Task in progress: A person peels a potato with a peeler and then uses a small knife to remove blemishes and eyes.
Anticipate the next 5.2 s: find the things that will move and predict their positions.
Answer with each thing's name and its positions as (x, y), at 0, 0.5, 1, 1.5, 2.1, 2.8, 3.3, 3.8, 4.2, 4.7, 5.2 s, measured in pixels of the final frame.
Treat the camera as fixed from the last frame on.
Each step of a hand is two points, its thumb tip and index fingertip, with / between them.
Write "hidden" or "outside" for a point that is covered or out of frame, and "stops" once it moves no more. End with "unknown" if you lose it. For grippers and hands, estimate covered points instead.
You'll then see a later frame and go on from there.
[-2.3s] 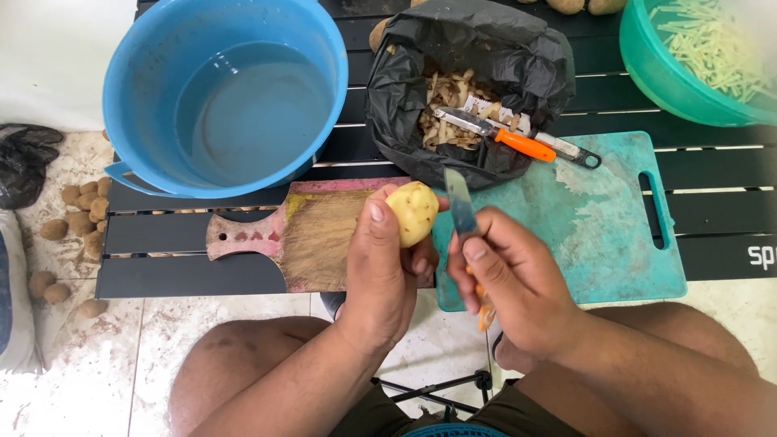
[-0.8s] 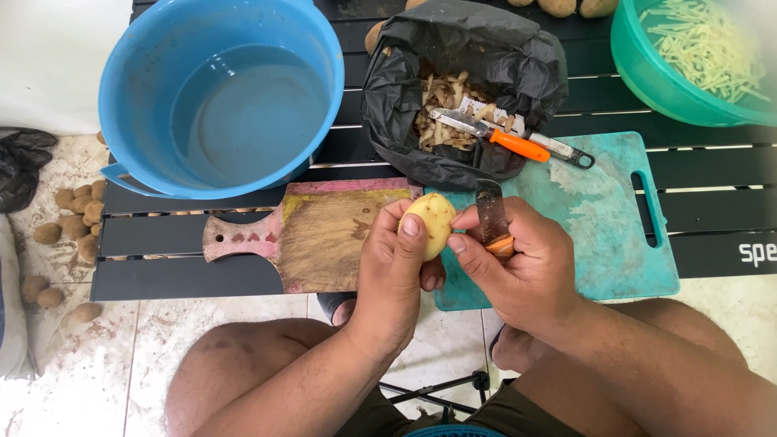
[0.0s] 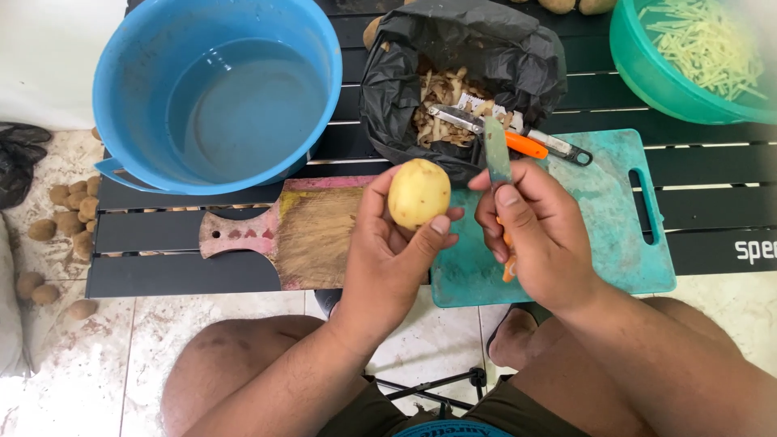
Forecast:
peeled yellow potato: (419, 194) (384, 186) (379, 188) (381, 196) (381, 193) (395, 196) (401, 198) (391, 216) (411, 235) (418, 246) (415, 246)
small orange-handled knife: (500, 180) (453, 241) (448, 243) (446, 244) (475, 197) (459, 175) (492, 106) (470, 221) (460, 248) (464, 258) (463, 258)
left hand: (444, 222)/(413, 173) (357, 184)/(389, 172) (361, 187)/(374, 165) (372, 192)/(382, 172) (346, 189)/(368, 161) (381, 201)/(381, 163) (433, 213)/(405, 161) (431, 218)/(406, 177) (402, 248)/(432, 199) (421, 261)/(440, 206) (422, 263)/(440, 205)
right hand: (506, 189)/(474, 191) (455, 254)/(464, 275) (451, 256)/(466, 275) (453, 258)/(459, 282) (457, 216)/(457, 218) (434, 193)/(448, 200) (496, 122)/(482, 131) (476, 232)/(472, 261) (470, 258)/(468, 294) (474, 264)/(476, 304) (475, 267)/(477, 307)

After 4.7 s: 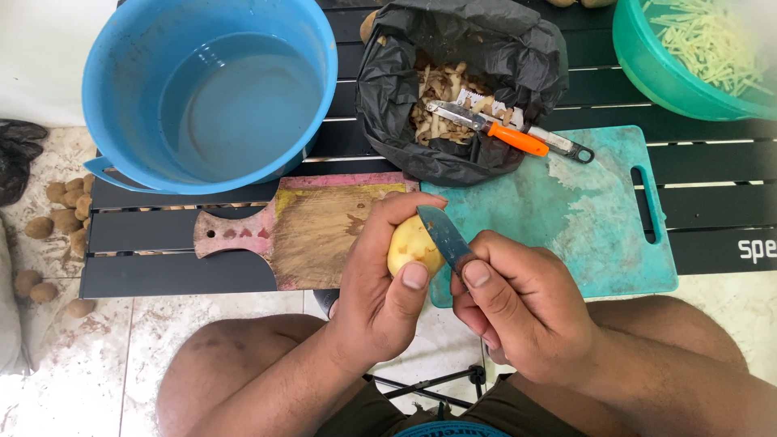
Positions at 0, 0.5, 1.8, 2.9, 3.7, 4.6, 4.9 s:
left hand: (416, 263)/(437, 205) (418, 265)/(437, 203) (419, 260)/(447, 205) (437, 266)/(444, 203) (451, 269)/(438, 190) (448, 263)/(432, 185) (457, 273)/(438, 187)

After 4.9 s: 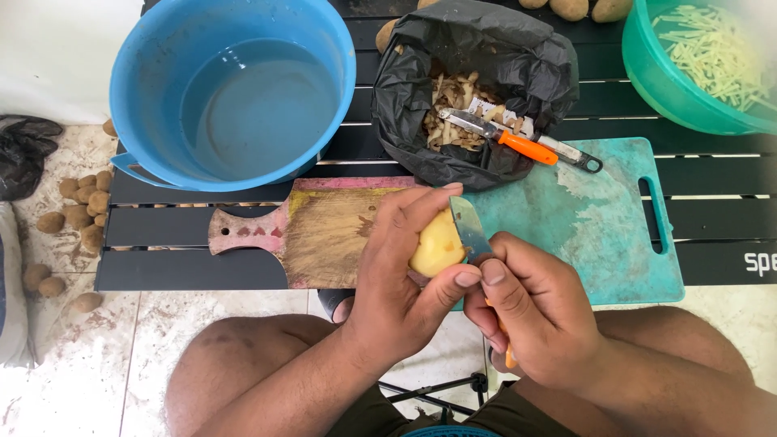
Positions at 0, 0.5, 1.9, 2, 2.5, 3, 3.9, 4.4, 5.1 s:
peeled yellow potato: (437, 244) (436, 241) (445, 236) (448, 236) (424, 221) (405, 212) stops
small orange-handled knife: (481, 254) (481, 254) (546, 189) (527, 156) (486, 227) (476, 243) (476, 253) stops
left hand: (470, 272)/(452, 189) (467, 273)/(450, 186) (486, 278)/(456, 184) (488, 277)/(457, 185) (469, 256)/(431, 169) (453, 242)/(406, 159) (449, 255)/(407, 161) stops
right hand: (488, 266)/(494, 306) (490, 266)/(492, 302) (503, 198)/(496, 175) (499, 166)/(509, 100) (496, 236)/(498, 270) (485, 251)/(478, 285) (485, 261)/(477, 298) (481, 267)/(472, 302) (480, 267)/(470, 302)

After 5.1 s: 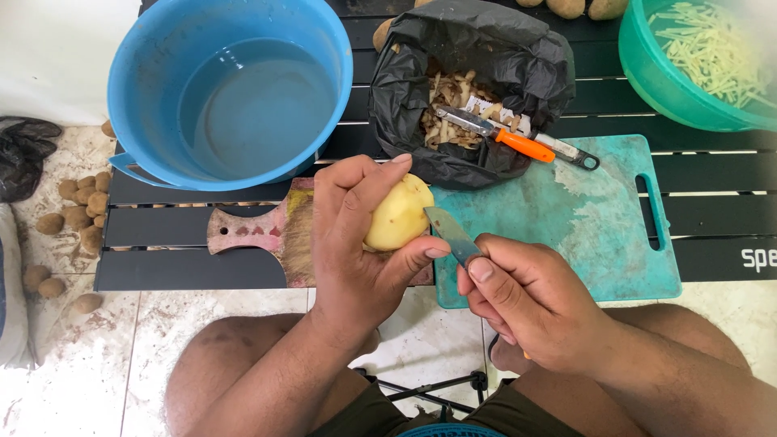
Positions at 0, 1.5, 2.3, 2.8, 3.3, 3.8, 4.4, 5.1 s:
peeled yellow potato: (401, 214) (402, 217) (408, 220) (402, 217) (404, 217) (407, 216) (410, 218) (432, 213)
small orange-handled knife: (469, 255) (468, 257) (474, 255) (469, 256) (470, 257) (471, 252) (481, 245) (479, 176)
left hand: (443, 250)/(403, 160) (441, 255)/(404, 162) (449, 256)/(413, 167) (444, 253)/(406, 163) (441, 254)/(408, 163) (444, 255)/(417, 162) (448, 258)/(418, 162) (462, 230)/(442, 126)
right hand: (477, 264)/(467, 299) (475, 270)/(469, 303) (483, 268)/(477, 302) (479, 270)/(474, 304) (478, 270)/(474, 304) (478, 265)/(474, 299) (487, 258)/(482, 290) (483, 182)/(459, 186)

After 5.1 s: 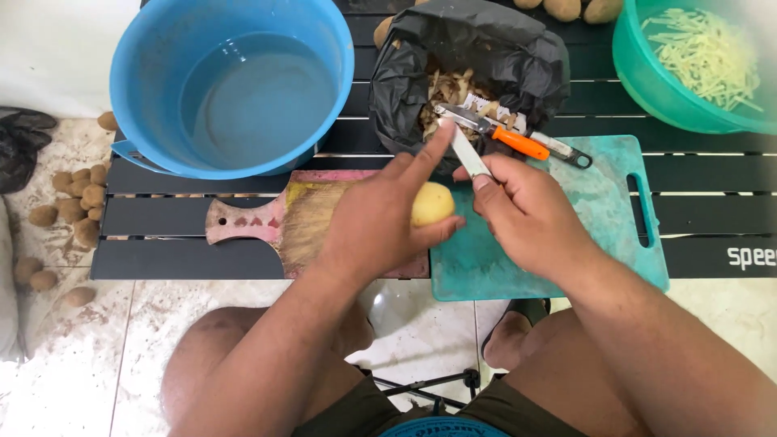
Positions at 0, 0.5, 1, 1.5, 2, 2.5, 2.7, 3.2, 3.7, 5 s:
peeled yellow potato: (431, 205) (409, 183) (403, 184) (401, 182) (400, 196) (413, 218) (416, 220) (421, 220) stops
small orange-handled knife: (477, 170) (486, 166) (464, 183) (458, 195) (468, 242) (464, 256) (465, 256) (466, 258) (468, 257) (467, 251)
left hand: (460, 222)/(442, 120) (385, 153)/(427, 163) (367, 152)/(425, 167) (370, 161)/(413, 151) (401, 212)/(414, 158) (413, 239)/(430, 179) (418, 242)/(434, 181) (427, 244)/(434, 182) stops
right hand: (481, 175)/(457, 180) (490, 180)/(462, 165) (474, 198)/(448, 179) (474, 199)/(448, 192) (484, 238)/(440, 256) (485, 249)/(448, 285) (484, 251)/(450, 289) (481, 253)/(451, 297) (480, 252)/(452, 297) (482, 245)/(454, 286)

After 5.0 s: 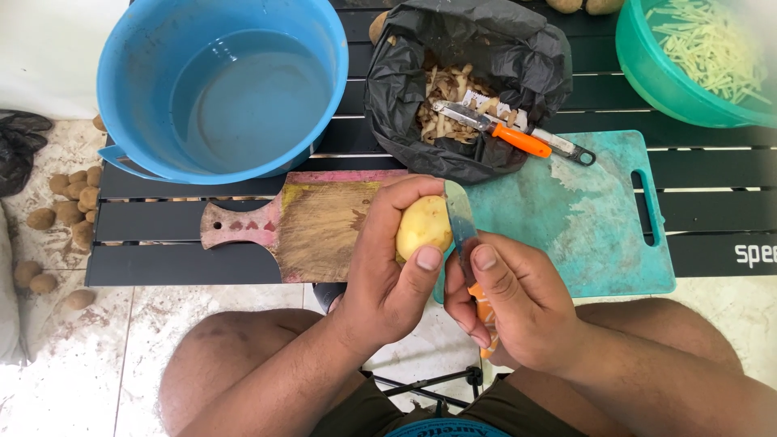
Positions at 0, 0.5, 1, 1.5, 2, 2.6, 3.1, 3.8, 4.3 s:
peeled yellow potato: (424, 226) (422, 227) (423, 228) (420, 224) (420, 224) (416, 217) (413, 206) (423, 193) (406, 194)
small orange-handled knife: (467, 256) (467, 256) (465, 257) (464, 257) (463, 254) (457, 260) (492, 185) (488, 162) (482, 174)
left hand: (429, 247)/(436, 187) (428, 249)/(436, 188) (432, 247)/(439, 190) (430, 238)/(440, 188) (433, 238)/(441, 189) (434, 230)/(431, 178) (428, 214)/(419, 156) (444, 196)/(414, 109) (375, 163)/(429, 179)
right hand: (482, 250)/(455, 291) (481, 250)/(454, 291) (479, 254)/(455, 296) (474, 254)/(454, 297) (473, 253)/(452, 296) (465, 256)/(448, 298) (500, 174)/(466, 203) (480, 174)/(461, 135) (485, 192)/(457, 162)

